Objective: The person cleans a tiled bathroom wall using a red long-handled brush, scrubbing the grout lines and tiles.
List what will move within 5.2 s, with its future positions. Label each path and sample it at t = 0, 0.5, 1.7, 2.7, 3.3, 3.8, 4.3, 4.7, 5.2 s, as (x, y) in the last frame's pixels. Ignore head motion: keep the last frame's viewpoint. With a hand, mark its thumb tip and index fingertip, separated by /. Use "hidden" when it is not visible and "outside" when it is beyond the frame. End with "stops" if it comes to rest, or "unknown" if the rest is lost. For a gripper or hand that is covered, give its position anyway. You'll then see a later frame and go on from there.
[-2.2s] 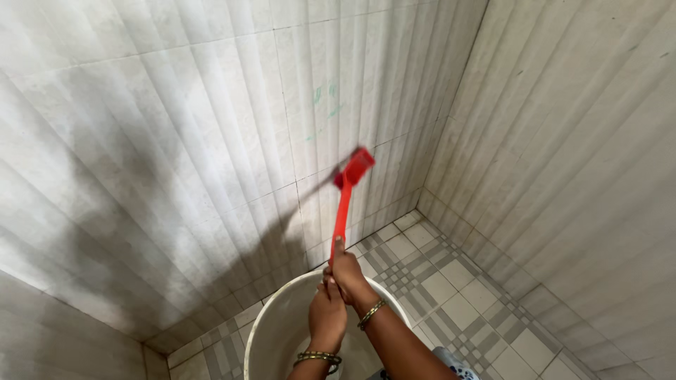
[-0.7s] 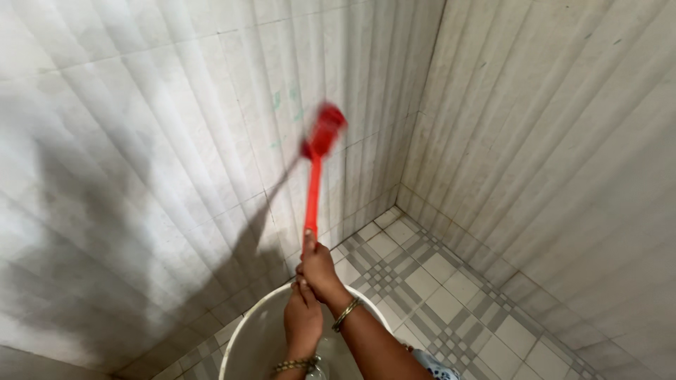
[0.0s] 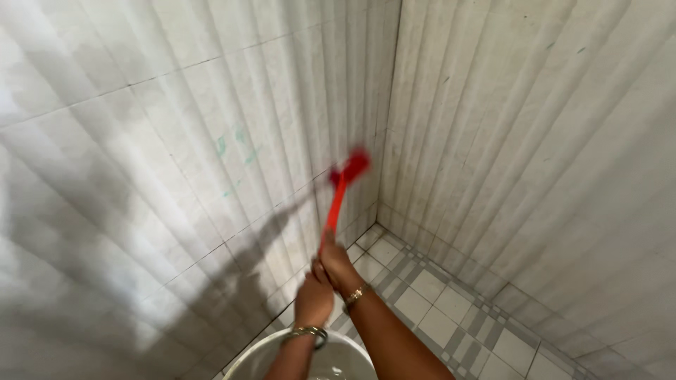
red long-handled brush: (334, 214) (338, 91) (323, 57) outside outside outside outside outside outside
left hand: (320, 261)/(322, 275) (326, 178)/(325, 180) (331, 161)/(334, 157) (635, 221)/(673, 255) outside outside outside outside (610, 364)/(575, 361)
right hand: (332, 225)/(321, 253) (335, 121)/(325, 154) (322, 90)/(316, 131) (667, 141)/(658, 162) outside outside outside outside outside/(648, 349)

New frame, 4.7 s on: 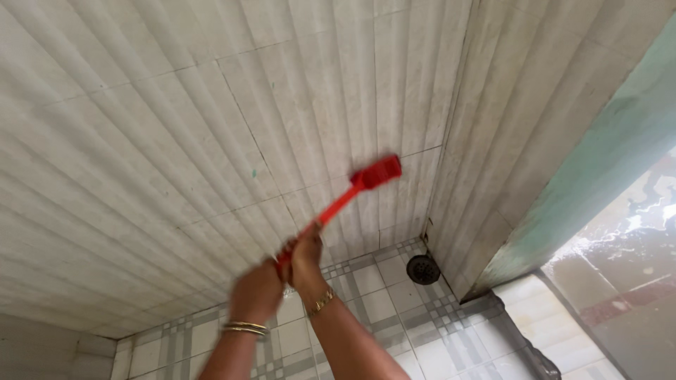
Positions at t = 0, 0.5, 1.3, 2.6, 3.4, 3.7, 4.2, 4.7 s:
red long-handled brush: (333, 210) (282, 229) (228, 277) (89, 327) (257, 282) (191, 280) outside (373, 304)
left hand: (278, 266)/(270, 271) (237, 311)/(229, 324) (192, 370)/outside outside outside outside outside outside
right hand: (320, 217)/(300, 235) (265, 253)/(252, 273) (212, 305)/(199, 331) (99, 354)/(118, 354) (262, 289)/(273, 280) (205, 290)/(222, 280) outside (362, 325)/(366, 321)

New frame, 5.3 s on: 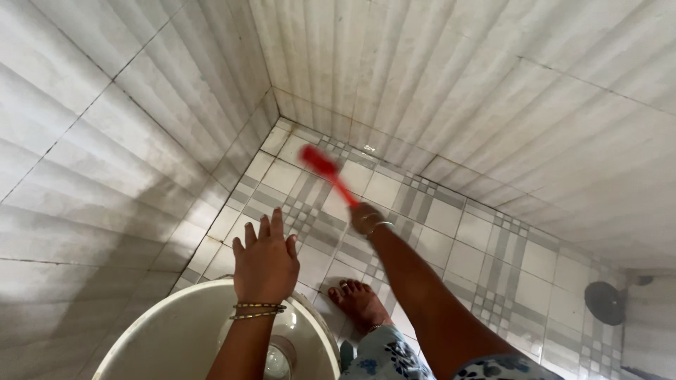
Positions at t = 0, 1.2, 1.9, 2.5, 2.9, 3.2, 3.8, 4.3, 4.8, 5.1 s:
red long-handled brush: (346, 194) (336, 218) (533, 303) (421, 274) (523, 355) (493, 336) (499, 334) (414, 271) (389, 244) (349, 236)
white plastic bucket: (217, 343) (217, 343) (217, 343) (217, 343) (217, 343) (217, 343) (217, 343) (217, 343) outside outside
left hand: (292, 236)/(274, 208) (287, 248)/(277, 218) (283, 247)/(275, 218) (263, 240)/(263, 212) (286, 243)/(281, 214) (499, 289)/(514, 256) (395, 268)/(400, 231) (211, 269)/(169, 253) (163, 309)/(147, 304) (141, 341)/(122, 345)
right hand: (347, 211)/(352, 215) (338, 236)/(347, 236) (478, 274)/(490, 279) (433, 309)/(437, 313) (516, 369)/(525, 361) (495, 356)/(504, 361) (502, 355)/(512, 359) (411, 288)/(422, 292) (384, 267)/(399, 272) (357, 250)/(371, 258)

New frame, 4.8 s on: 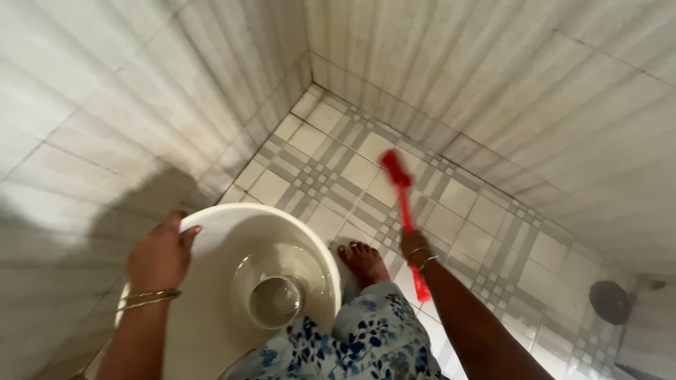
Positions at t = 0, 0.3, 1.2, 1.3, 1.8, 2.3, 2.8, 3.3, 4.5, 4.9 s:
red long-handled brush: (408, 220) (370, 204) (330, 181) (371, 150) (349, 159) (344, 189) (292, 218) (310, 210) (373, 135) (373, 140)
white plastic bucket: (232, 296) (211, 317) (219, 280) (223, 281) (240, 281) (231, 298) (245, 278) (275, 260) (307, 227) (307, 227)
left hand: (198, 226)/(185, 220) (175, 252)/(159, 253) (170, 273)/(156, 271) (171, 273)/(157, 273) (183, 272)/(167, 273) (185, 259)/(170, 263) (190, 262)/(175, 265) (215, 262)/(203, 265) (329, 147)/(314, 114) (317, 145)/(311, 119)
right hand: (399, 240)/(413, 248) (376, 218)/(388, 229) (355, 196)/(367, 190) (381, 174)/(391, 171) (366, 178)/(377, 176) (366, 210)/(377, 204) (320, 233)/(328, 227) (342, 220)/(349, 216) (378, 153)/(393, 155) (379, 159)/(391, 162)

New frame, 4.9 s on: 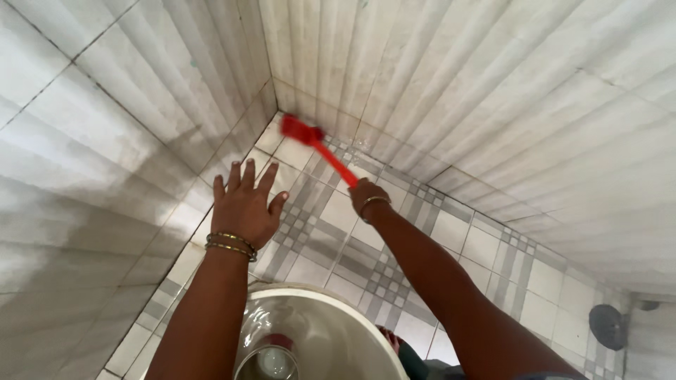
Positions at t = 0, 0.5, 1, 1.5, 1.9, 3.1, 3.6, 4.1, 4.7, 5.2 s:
red long-handled brush: (340, 168) (482, 243) (314, 171) (280, 145) (280, 125) (273, 110) (274, 124) (281, 159) (303, 203) (332, 200)
left hand: (284, 194)/(272, 162) (276, 180)/(266, 149) (261, 180)/(241, 151) (247, 171)/(231, 154) (241, 171)/(227, 156) (239, 173)/(226, 160) (239, 175)/(227, 162) (239, 176)/(229, 162) (241, 179)/(232, 171) (240, 179)/(230, 168)
right hand: (349, 189)/(362, 189) (498, 270)/(511, 272) (329, 202)/(333, 216) (300, 186)/(302, 204) (294, 168)/(300, 187) (289, 161)/(294, 186) (288, 166)/(294, 193) (291, 192)/(298, 218) (321, 234)/(330, 237) (346, 235)/(357, 231)

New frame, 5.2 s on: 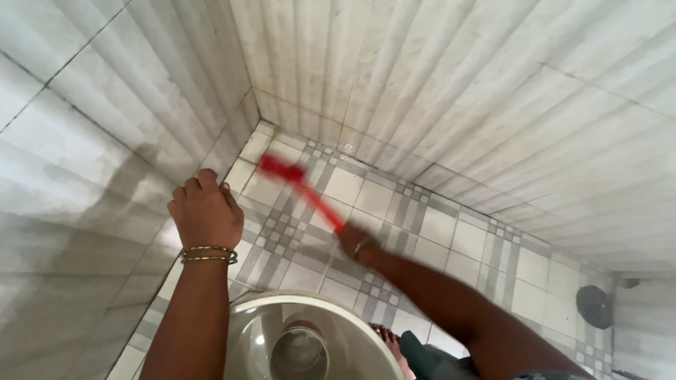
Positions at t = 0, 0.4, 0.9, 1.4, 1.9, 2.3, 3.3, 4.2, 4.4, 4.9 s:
red long-handled brush: (319, 204) (357, 196) (357, 200) (281, 256) (257, 282) (240, 325) (262, 294) (343, 294) (321, 270) (317, 225)
pink and white plastic tub: (299, 353) (299, 353) (299, 353) (286, 352) (287, 339) (292, 357) (248, 357) (262, 316) (274, 242) (262, 328)
left hand: (225, 186)/(215, 176) (242, 192)/(234, 178) (231, 236)/(220, 224) (268, 371)/(269, 336) outside/(274, 350) (279, 358)/(267, 364) (234, 355)/(219, 352) (166, 257)/(189, 260) (166, 199)/(210, 208) (194, 278)/(178, 293)
right hand: (334, 238)/(345, 234) (365, 228)/(375, 228) (363, 220)/(375, 230) (291, 255)/(316, 276) (261, 296)/(302, 317) (242, 345)/(285, 362) (273, 311)/(302, 328) (306, 280)/(313, 286) (309, 281)/(309, 282) (326, 257)/(327, 262)

